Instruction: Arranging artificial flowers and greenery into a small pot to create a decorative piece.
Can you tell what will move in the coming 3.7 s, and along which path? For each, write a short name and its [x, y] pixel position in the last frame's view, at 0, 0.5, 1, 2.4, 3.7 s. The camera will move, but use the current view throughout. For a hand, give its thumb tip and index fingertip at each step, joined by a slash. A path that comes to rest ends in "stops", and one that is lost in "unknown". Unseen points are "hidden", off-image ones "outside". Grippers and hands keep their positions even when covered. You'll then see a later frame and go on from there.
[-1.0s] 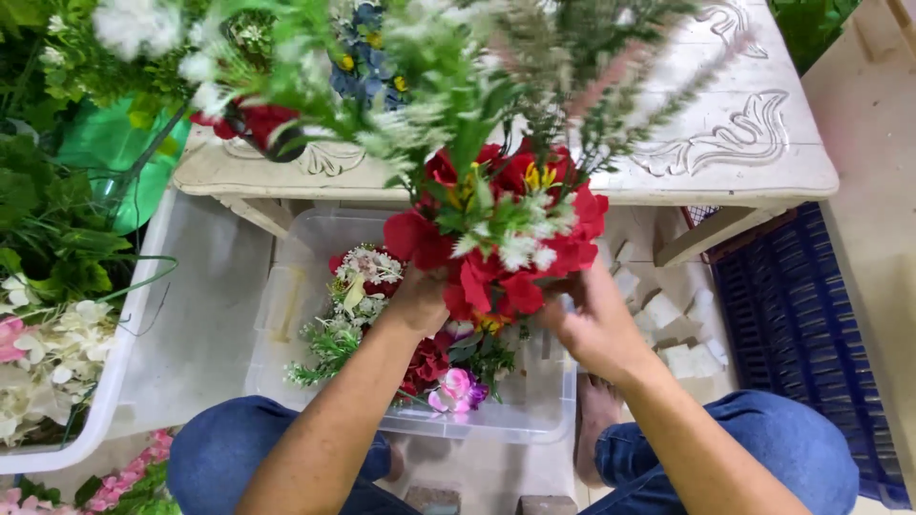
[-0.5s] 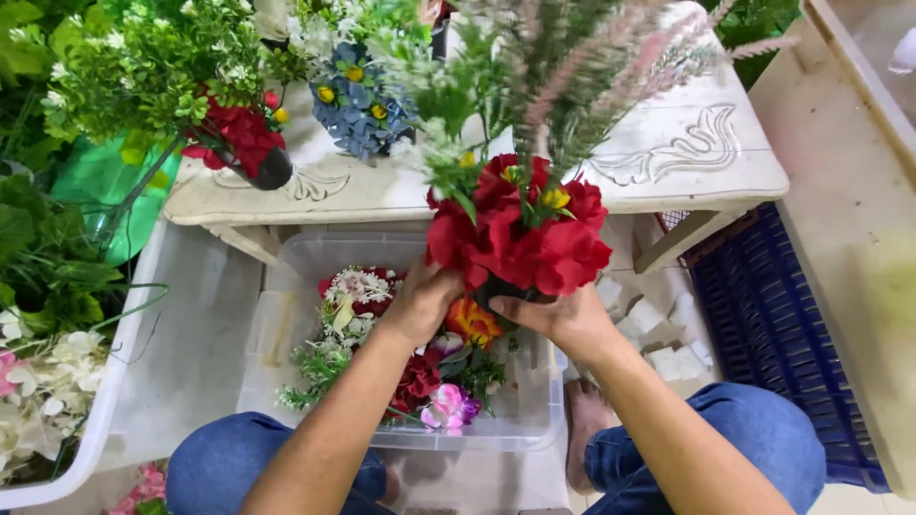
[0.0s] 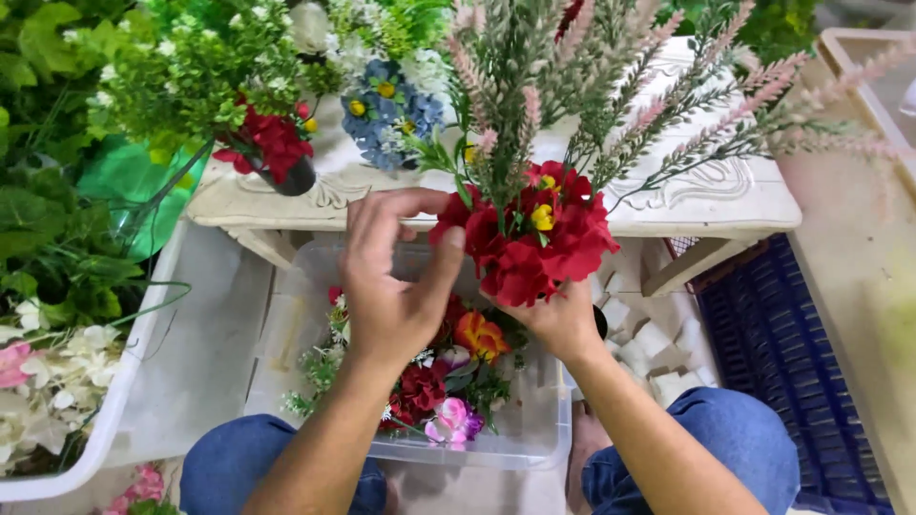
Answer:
potted red flower arrangement with pink-tipped sprigs: [530, 215] [517, 235] [523, 237] [568, 163] [532, 120]
left hand: [457, 235]/[444, 200] [479, 241]/[464, 244] [490, 239]/[477, 245] [551, 234]/[528, 171] [517, 193]/[504, 158]
right hand: [476, 298]/[503, 269] [476, 313]/[498, 287] [488, 311]/[505, 288] [541, 211]/[562, 190] [512, 182]/[538, 176]

